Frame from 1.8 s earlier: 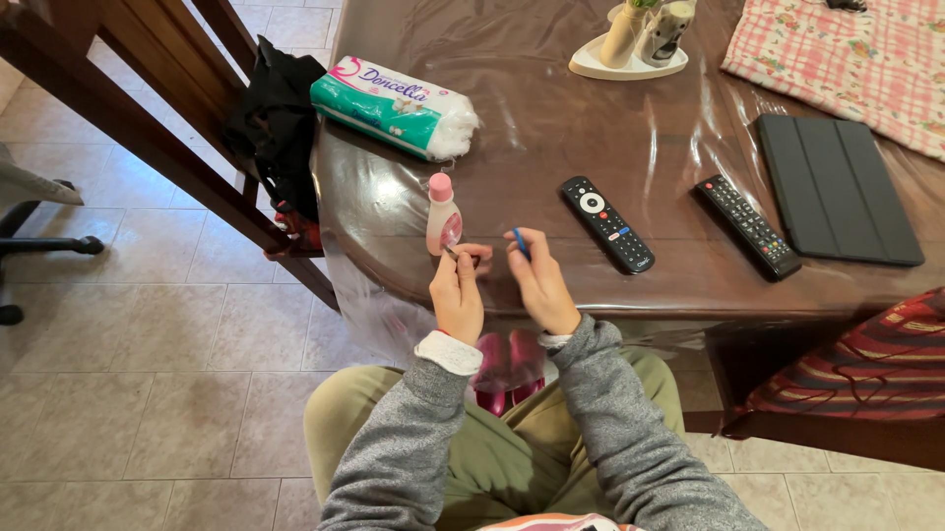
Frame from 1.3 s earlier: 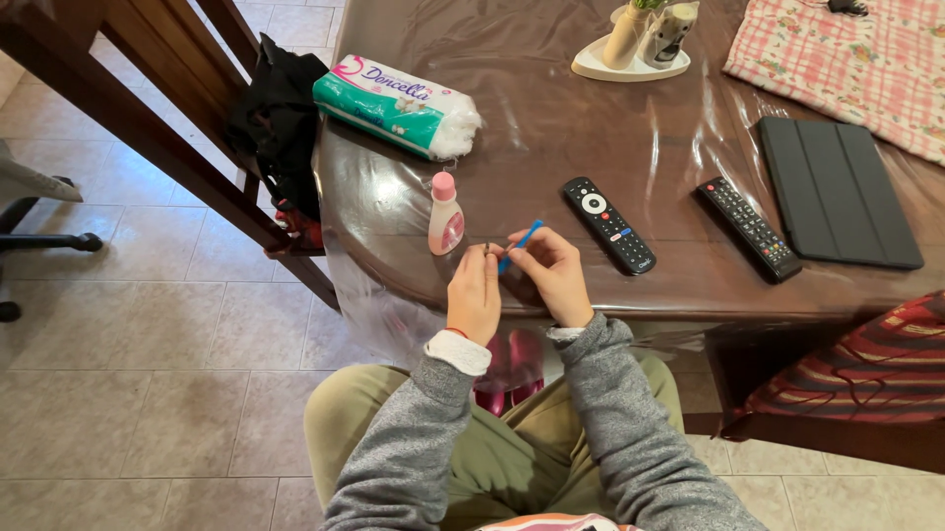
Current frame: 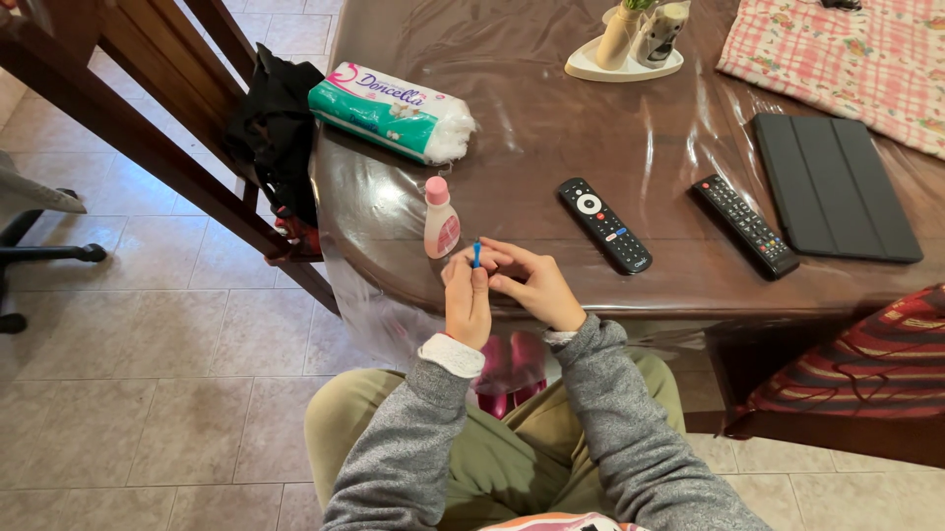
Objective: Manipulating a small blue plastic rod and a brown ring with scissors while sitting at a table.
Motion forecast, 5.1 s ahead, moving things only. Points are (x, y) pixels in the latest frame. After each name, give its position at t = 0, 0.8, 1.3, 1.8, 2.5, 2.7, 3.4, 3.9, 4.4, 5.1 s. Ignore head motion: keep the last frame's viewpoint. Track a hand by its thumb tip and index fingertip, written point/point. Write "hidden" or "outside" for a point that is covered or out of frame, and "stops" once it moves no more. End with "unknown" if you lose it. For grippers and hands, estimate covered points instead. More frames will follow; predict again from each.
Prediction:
small blue plastic rod: (477, 257) (497, 262) stops
left hand: (481, 264)/(494, 261) (501, 268)/(503, 248) stops
right hand: (493, 276)/(485, 243) (496, 285)/(488, 267) stops

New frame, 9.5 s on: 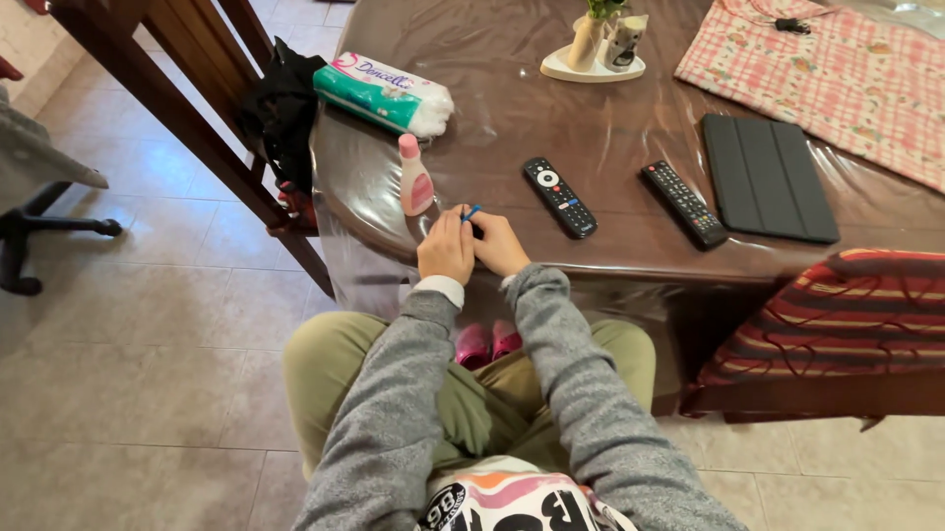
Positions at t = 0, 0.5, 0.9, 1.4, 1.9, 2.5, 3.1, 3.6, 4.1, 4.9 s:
small blue plastic rod: (468, 214) (471, 208) (473, 209) (474, 215) (479, 226) (481, 231) (544, 245) (555, 161) (630, 83) (896, 284)
left hand: (467, 222)/(464, 208) (467, 220)/(462, 201) (468, 222)/(463, 203) (470, 226)/(467, 206) (473, 238)/(468, 211) stops
right hand: (461, 230)/(458, 216) (461, 227)/(457, 211) (463, 229)/(455, 213) (464, 232)/(458, 219) (466, 243)/(459, 228) (469, 247)/(461, 228) (513, 257)/(507, 249) (529, 174)/(520, 163) (591, 94)/(583, 83) (793, 280)/(830, 277)

